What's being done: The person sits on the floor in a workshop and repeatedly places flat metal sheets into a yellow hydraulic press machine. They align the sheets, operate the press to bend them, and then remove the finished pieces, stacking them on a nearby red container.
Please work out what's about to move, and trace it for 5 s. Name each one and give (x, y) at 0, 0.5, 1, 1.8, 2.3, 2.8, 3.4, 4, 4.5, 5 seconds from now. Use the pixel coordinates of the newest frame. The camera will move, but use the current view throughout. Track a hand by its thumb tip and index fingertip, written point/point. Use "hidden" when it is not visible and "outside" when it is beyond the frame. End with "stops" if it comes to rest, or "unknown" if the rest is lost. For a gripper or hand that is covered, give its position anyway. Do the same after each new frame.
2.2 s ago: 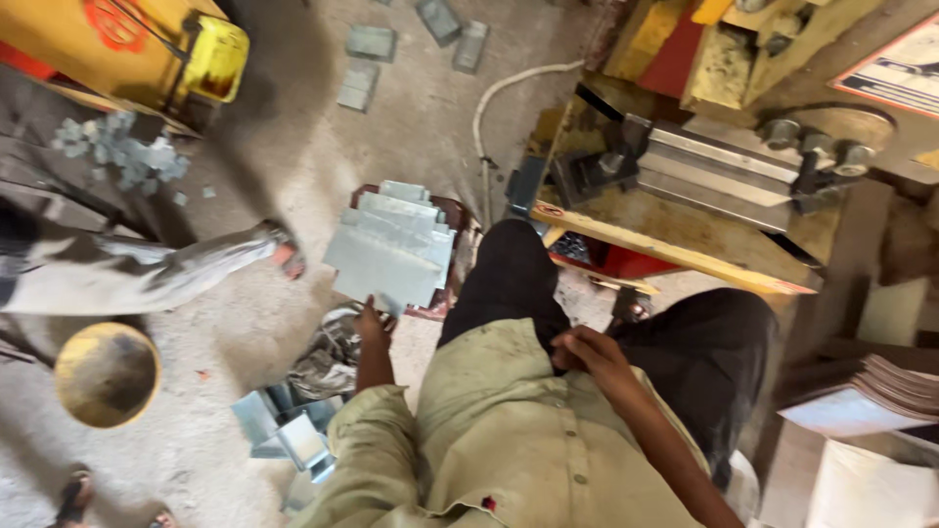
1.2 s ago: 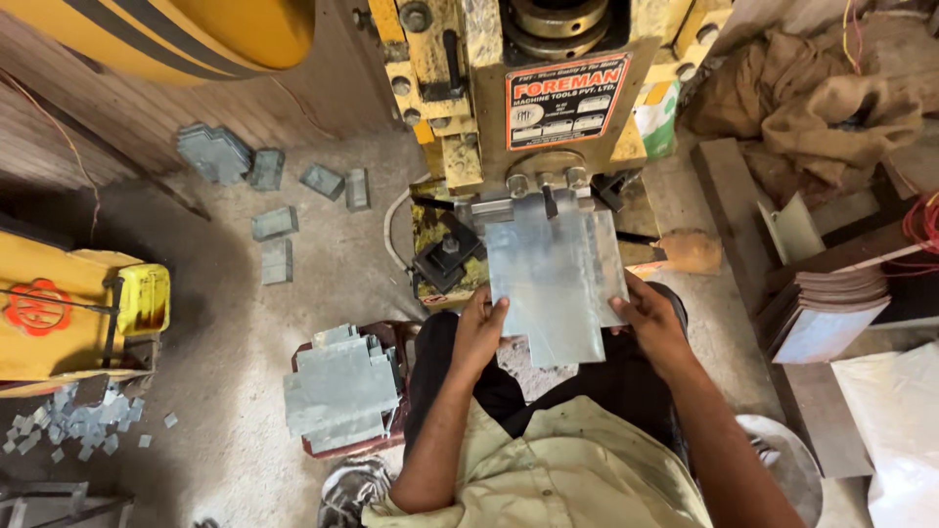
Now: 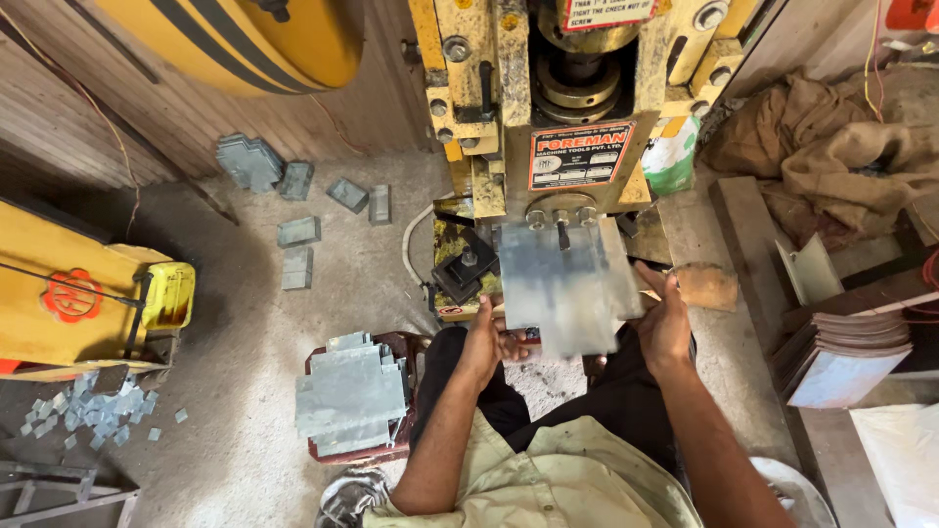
notched galvanized metal sheet: (568, 282) (603, 271) (560, 282) (557, 273) (559, 256) (549, 263) (557, 238) (586, 316) (556, 252) (552, 239)
left hand: (480, 299)/(513, 298) (499, 312)/(540, 294) (522, 321)/(513, 300) (487, 305)/(510, 312) (496, 298)/(540, 305) (509, 301)/(503, 285) (538, 338)/(545, 332) (545, 326)/(553, 341) (513, 296)/(491, 265) (506, 281)/(486, 263)
right hand: (671, 275)/(638, 267) (645, 290)/(629, 281) (635, 325)/(644, 296) (657, 280)/(619, 276) (624, 259)/(614, 250) (569, 311)/(558, 315) (586, 305)/(573, 302) (677, 299)/(623, 290) (582, 295)/(612, 253) (588, 275)/(612, 238)

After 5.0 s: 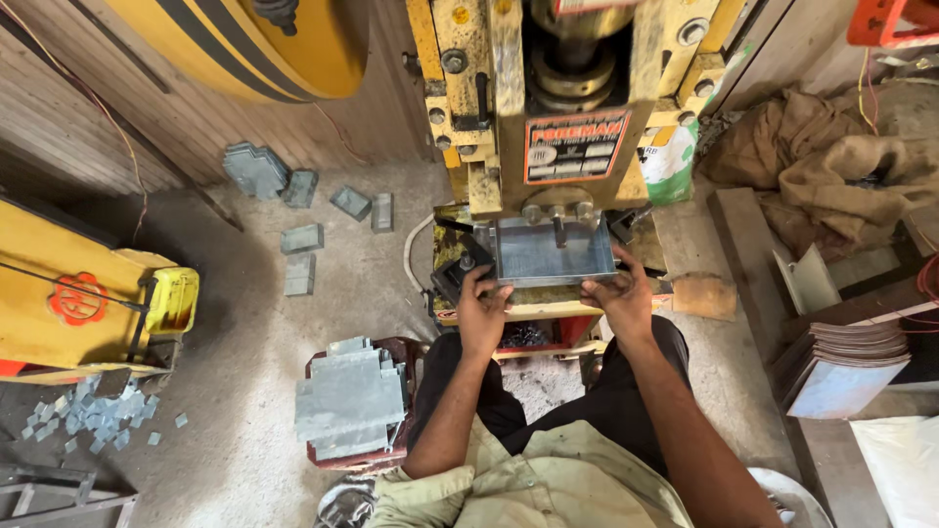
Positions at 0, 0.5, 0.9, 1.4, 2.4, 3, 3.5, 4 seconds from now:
notched galvanized metal sheet: (555, 251) (563, 256) (550, 332) outside outside hidden hidden hidden
notched galvanized metal sheet: (351, 399) (351, 399) (351, 399) (351, 399) (336, 408) (470, 376) (553, 323) (549, 290)
left hand: (509, 291)/(490, 274) (530, 299)/(498, 257) (490, 355)/(498, 358) outside (330, 425)/(338, 424) (401, 378)/(401, 365) (493, 337)/(501, 334) (497, 310)/(504, 302)
right hand: (590, 286)/(614, 251) (590, 283)/(614, 248) (593, 337)/(604, 320) (475, 436)/(466, 429) (528, 409)/(521, 409) (576, 346)/(542, 363) (604, 357)/(603, 324) (612, 302)/(614, 281)

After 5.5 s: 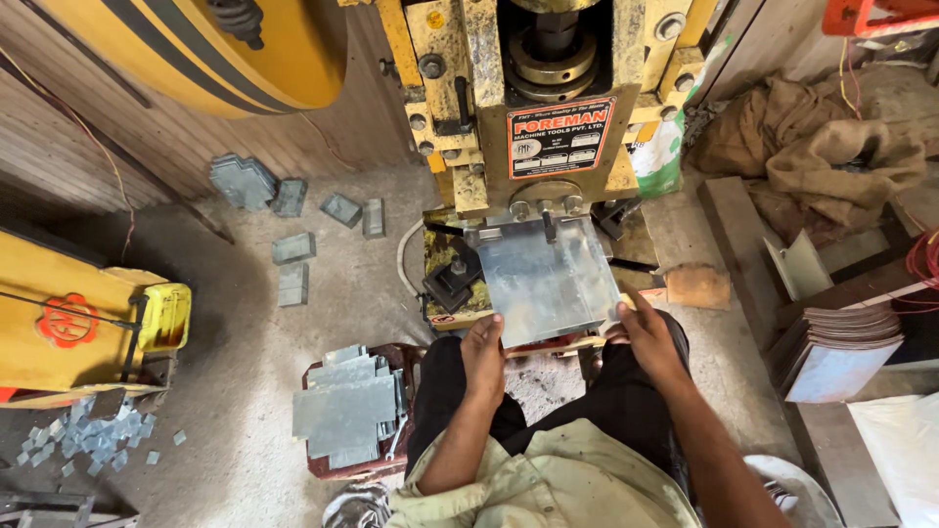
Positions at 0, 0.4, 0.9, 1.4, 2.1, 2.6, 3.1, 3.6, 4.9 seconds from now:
notched galvanized metal sheet: (547, 280) (544, 275) (553, 252) (593, 264) (546, 266) (548, 242) (571, 292) (551, 263) (536, 321)
left hand: (500, 318)/(508, 317) (493, 315)/(493, 295) (467, 306)/(500, 302) (507, 310)/(527, 293) (502, 313)/(508, 309) (553, 324)/(558, 327) (550, 310)/(563, 324) (527, 311)/(493, 279) (484, 343)/(482, 344)
right hand: (622, 310)/(628, 286) (609, 307)/(608, 280) (662, 275)/(626, 263) (621, 283)/(631, 271) (562, 302)/(555, 307) (576, 302)/(566, 299) (654, 285)/(613, 282) (582, 296)/(607, 250) (593, 329)/(600, 311)

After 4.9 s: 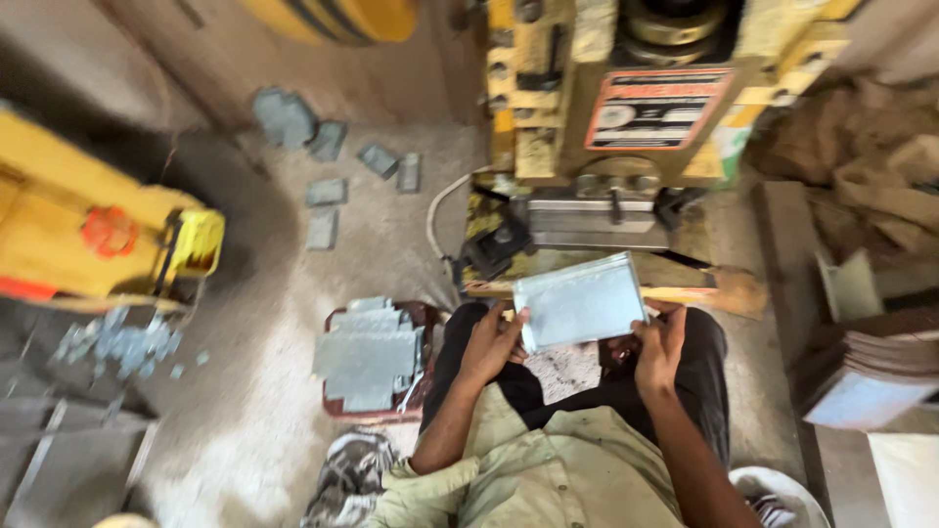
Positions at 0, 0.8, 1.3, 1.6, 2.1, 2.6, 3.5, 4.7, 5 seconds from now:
notched galvanized metal sheet: (578, 302) outside outside hidden hidden hidden hidden hidden hidden
notched galvanized metal sheet: (365, 356) (365, 356) (358, 363) (343, 333) (486, 294) (610, 283) (613, 267) (606, 266) (601, 258)
left hand: (522, 316)/(517, 316) (383, 484)/(393, 487) (364, 382)/(377, 390) (350, 346)/(349, 346) (455, 323)/(455, 312) (550, 317)/(555, 316) (521, 278)/(552, 290) (544, 300)/(547, 292) (541, 291)/(546, 280)
right hand: (635, 319)/(645, 302) (524, 378)/(516, 376) (561, 373)/(553, 370) (559, 370)/(551, 368) (606, 341)/(579, 321) (664, 305)/(674, 281) (729, 284)/(684, 272) (661, 303)/(671, 275) (670, 279)/(665, 269)

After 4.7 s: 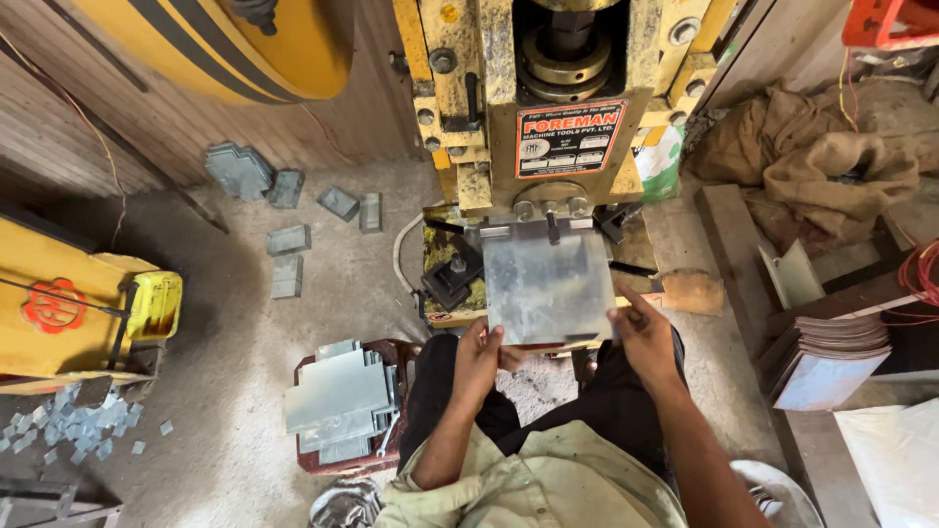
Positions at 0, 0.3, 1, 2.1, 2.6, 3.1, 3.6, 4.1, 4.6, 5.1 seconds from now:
notched galvanized metal sheet: (550, 285) (546, 278) (546, 270) (543, 272) (551, 270) (554, 260) (570, 319) (541, 259) (549, 256) (547, 249)
left hand: (501, 324)/(504, 317) (497, 316)/(502, 305) (468, 305)/(497, 295) (499, 309)/(494, 287) (528, 358)/(542, 362) (561, 274)/(572, 288) (482, 313)/(512, 315) (507, 301)/(480, 264) (512, 297)/(485, 269) (506, 289)/(474, 270)
right hand: (610, 313)/(616, 286) (616, 289)/(611, 281) (614, 256)/(601, 262) (556, 314)/(552, 316) (564, 312)/(560, 315) (603, 304)/(587, 297) (642, 286)/(620, 266) (574, 294)/(601, 256) (586, 290)/(608, 253) (569, 282)/(605, 244)

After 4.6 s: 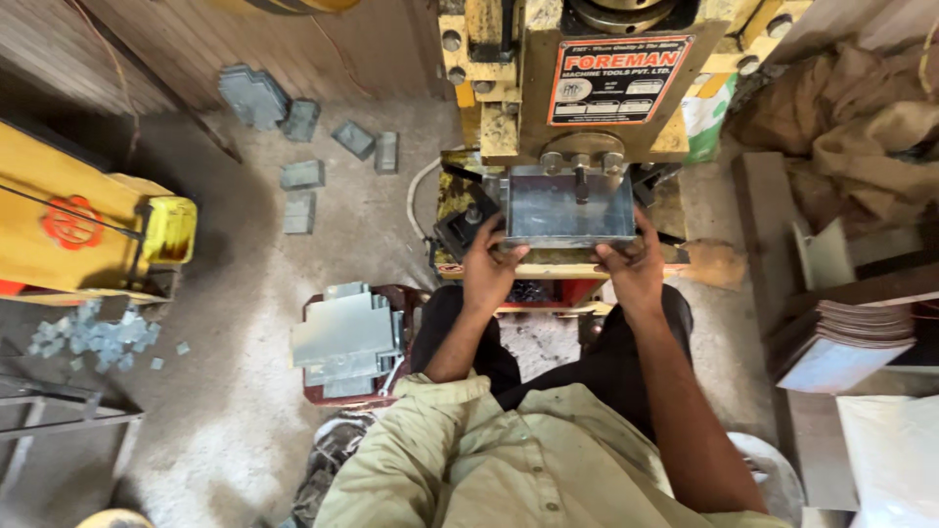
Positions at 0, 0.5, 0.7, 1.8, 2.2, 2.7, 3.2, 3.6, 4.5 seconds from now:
notched galvanized metal sheet: (569, 210) (569, 202) (569, 207) outside outside hidden hidden hidden hidden
notched galvanized metal sheet: (342, 333) (342, 333) (342, 333) (342, 333) (336, 329) (321, 331) (408, 300) (522, 293) (565, 240)
left hand: (525, 249)/(500, 217) (520, 240)/(489, 217) (517, 247)/(497, 211) (315, 520)/(349, 510) (386, 346)/(367, 331) (379, 317)/(362, 299) (335, 285)/(335, 267) (417, 236)/(457, 239) (504, 273)/(509, 283)
right hand: (603, 250)/(632, 213) (586, 240)/(630, 203) (609, 239)/(623, 211) (468, 357)/(460, 353) (516, 344)/(508, 341) (552, 344)/(544, 340) (539, 316)/(531, 295) (602, 302)/(598, 295) (626, 280)/(627, 256)

